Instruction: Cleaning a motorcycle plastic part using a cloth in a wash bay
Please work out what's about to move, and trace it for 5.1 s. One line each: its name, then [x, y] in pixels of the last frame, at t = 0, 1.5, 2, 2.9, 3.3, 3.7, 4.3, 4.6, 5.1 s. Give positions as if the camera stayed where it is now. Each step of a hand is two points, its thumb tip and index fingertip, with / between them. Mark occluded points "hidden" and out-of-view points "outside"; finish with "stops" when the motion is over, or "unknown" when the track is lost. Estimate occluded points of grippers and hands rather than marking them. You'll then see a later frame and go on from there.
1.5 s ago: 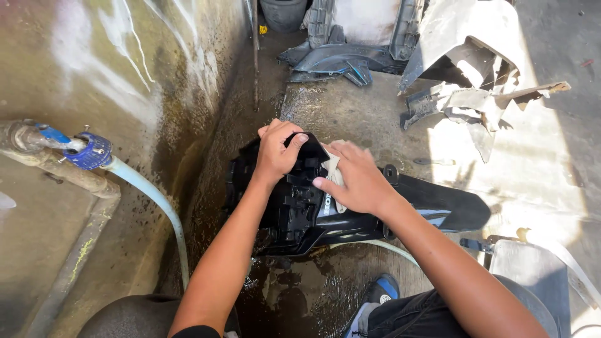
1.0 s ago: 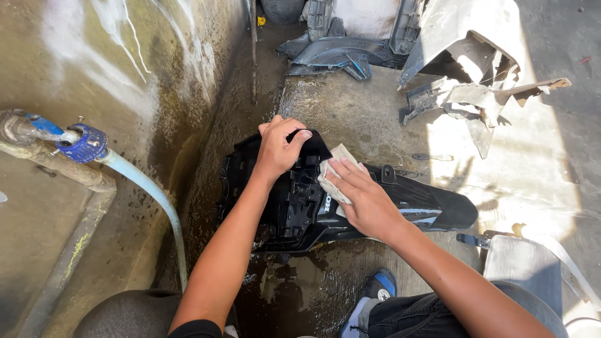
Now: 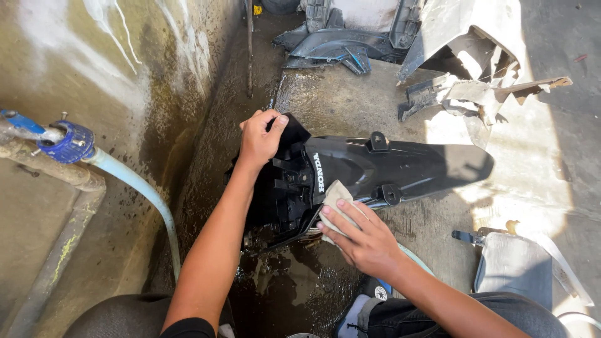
black Honda plastic rear fender: [340, 175] [356, 198] [355, 199] [336, 189] [335, 187] [342, 169] [339, 167] [338, 167] [327, 173]
off-white wiping cloth: [336, 207] [379, 169] [341, 191] [385, 188] [386, 179] [431, 180] [391, 194] [373, 199] [360, 205]
left hand: [285, 118]/[283, 122] [305, 127]/[300, 136] [296, 125]/[294, 136] [292, 122]/[286, 130] [287, 122]/[281, 130] [264, 110]/[269, 125] [267, 110]/[269, 124] [268, 110]/[269, 120] [282, 110]/[275, 121]
right hand: [334, 239]/[321, 222] [379, 175]/[377, 148] [349, 212]/[333, 191] [385, 197]/[376, 179] [391, 186]/[388, 174] [411, 190]/[421, 168] [376, 202]/[389, 183] [360, 204]/[370, 185] [347, 213]/[360, 194]

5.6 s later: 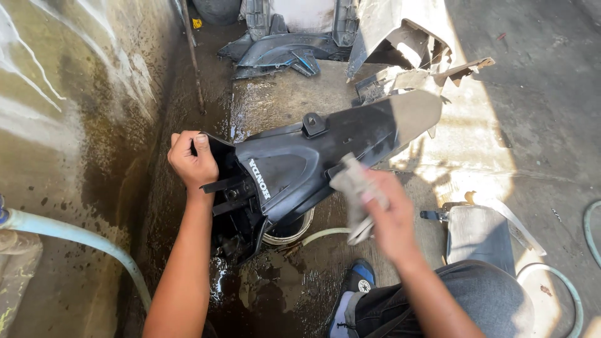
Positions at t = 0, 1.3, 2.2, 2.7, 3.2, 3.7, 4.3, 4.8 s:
black Honda plastic rear fender: [300, 164] [286, 190] [290, 208] [278, 194] [281, 196] [272, 188] [264, 180] [278, 174]
off-white wiping cloth: [357, 192] [364, 211] [331, 187] [324, 178] [303, 187] [354, 164] [444, 145] [363, 145]
left hand: [203, 131]/[210, 139] [174, 133]/[204, 158] [211, 138]/[214, 157] [291, 209]/[275, 162] [289, 220]/[262, 176] [289, 206]/[256, 170] [279, 176]/[241, 166] [282, 168]/[246, 171]
right hand: [358, 199]/[354, 181] [355, 203]/[349, 181] [313, 208]/[329, 182] [307, 200]/[327, 167] [301, 202]/[292, 167] [345, 184]/[344, 152] [431, 164]/[474, 127] [345, 157]/[357, 127]

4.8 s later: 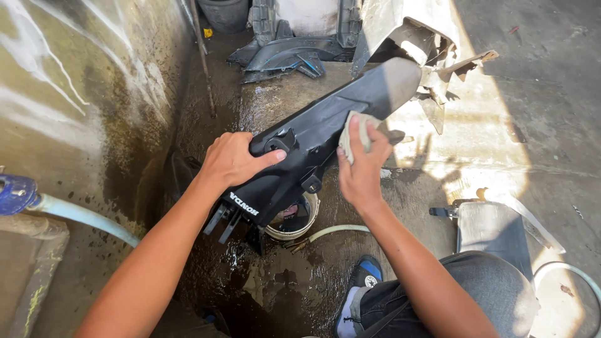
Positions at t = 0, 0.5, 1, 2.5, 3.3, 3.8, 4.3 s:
black Honda plastic rear fender: [278, 164] [267, 168] [266, 176] [248, 174] [252, 174] [270, 182] [308, 183]
off-white wiping cloth: [358, 134] [307, 182] [314, 164] [309, 184] [389, 156] [320, 177] [349, 158]
left hand: [282, 158]/[249, 162] [276, 153]/[244, 161] [283, 160]/[249, 164] [293, 173]/[253, 157] [291, 187]/[257, 167] [310, 201]/[280, 177] [265, 147]/[238, 131]
right hand: [341, 147]/[351, 118] [306, 197]/[294, 181] [306, 176]/[301, 160] [304, 185]/[301, 172] [381, 157]/[384, 148] [322, 176]/[318, 159] [340, 154]/[360, 159]

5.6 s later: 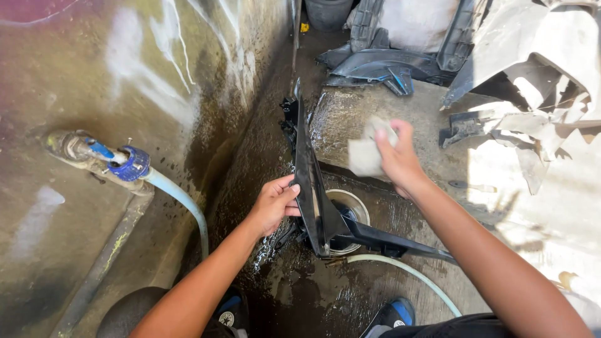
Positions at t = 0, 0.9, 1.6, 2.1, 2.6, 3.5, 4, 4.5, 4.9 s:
black Honda plastic rear fender: [331, 216] [338, 229] [334, 228] [331, 231] [324, 209] [331, 215] [321, 205] [322, 210] [334, 217]
off-white wiping cloth: [370, 152] [303, 166] [310, 158] [313, 203] [314, 246] [321, 162] [325, 223] [323, 218] [333, 274]
left hand: [299, 187]/[305, 175] [306, 202]/[307, 187] [296, 182]/[305, 176] [297, 177]/[307, 174] [296, 176]/[304, 177] [295, 171]/[304, 169] [293, 169]/[303, 168] [295, 169]/[304, 170] [296, 166]/[304, 172]
right hand: [380, 126]/[385, 120] [313, 179]/[295, 162] [321, 174]/[306, 150] [323, 218]/[304, 199] [329, 259]/[306, 247] [329, 177]/[317, 152] [339, 241]/[320, 221] [340, 238]/[323, 215] [343, 275]/[334, 268]

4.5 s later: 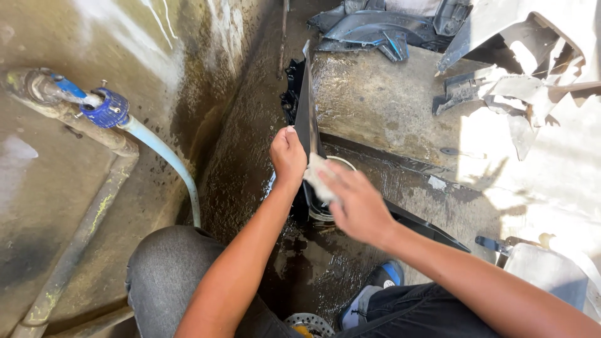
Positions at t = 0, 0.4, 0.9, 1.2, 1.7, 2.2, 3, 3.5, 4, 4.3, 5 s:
black Honda plastic rear fender: [317, 174] [330, 180] [327, 179] [327, 178] [328, 178] [334, 177] [348, 164] [348, 171] [361, 101] [363, 75] [320, 96]
off-white wiping cloth: [320, 177] [330, 233] [349, 184] [355, 186] [363, 191] [367, 181] [371, 158] [367, 166] [535, 137] [429, 140] [384, 128]
left hand: [290, 130]/[299, 132] [292, 127]/[300, 134] [292, 126]/[301, 131] [294, 124]/[303, 129] [296, 122]/[304, 129] [295, 116]/[292, 113] [303, 164]/[292, 149] [335, 183]/[347, 121] [320, 144]/[307, 106] [318, 143]/[301, 105] [296, 132]/[265, 105]
right hand: [338, 197]/[320, 175] [339, 233]/[331, 228] [357, 200]/[351, 184] [364, 197]/[360, 186] [386, 207]/[361, 191] [358, 200]/[361, 167] [376, 178]/[369, 145] [380, 185]/[367, 155] [509, 145]/[528, 106] [443, 139]/[427, 122] [385, 122]/[382, 111]

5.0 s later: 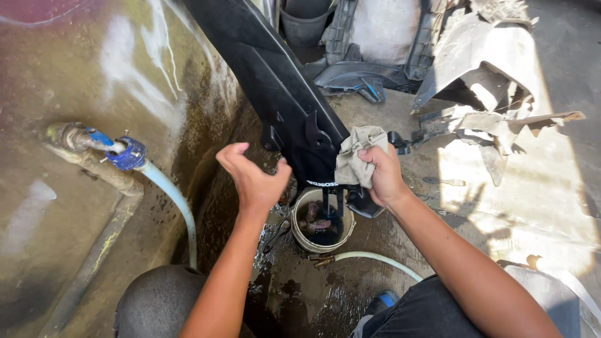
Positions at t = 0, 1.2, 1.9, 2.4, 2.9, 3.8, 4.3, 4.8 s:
black Honda plastic rear fender: [302, 131] [315, 185] [307, 186] [308, 187] [312, 186] [311, 187] [316, 196] [320, 198]
off-white wiping cloth: [359, 155] [376, 179] [337, 225] [365, 196] [341, 221] [321, 195] [339, 191] [346, 200]
left hand: [284, 163]/[256, 141] [293, 186]/[287, 159] [289, 190]/[290, 158] [285, 192]/[286, 158] [289, 192]/[287, 163] [294, 198]/[292, 166] [310, 205]/[304, 177] [318, 215]/[310, 190]
right hand: [359, 150]/[356, 141] [375, 195]/[369, 171] [350, 232]/[325, 226] [366, 205]/[351, 193] [343, 233]/[329, 227] [339, 202]/[315, 195] [344, 215]/[324, 192] [351, 224]/[356, 179]

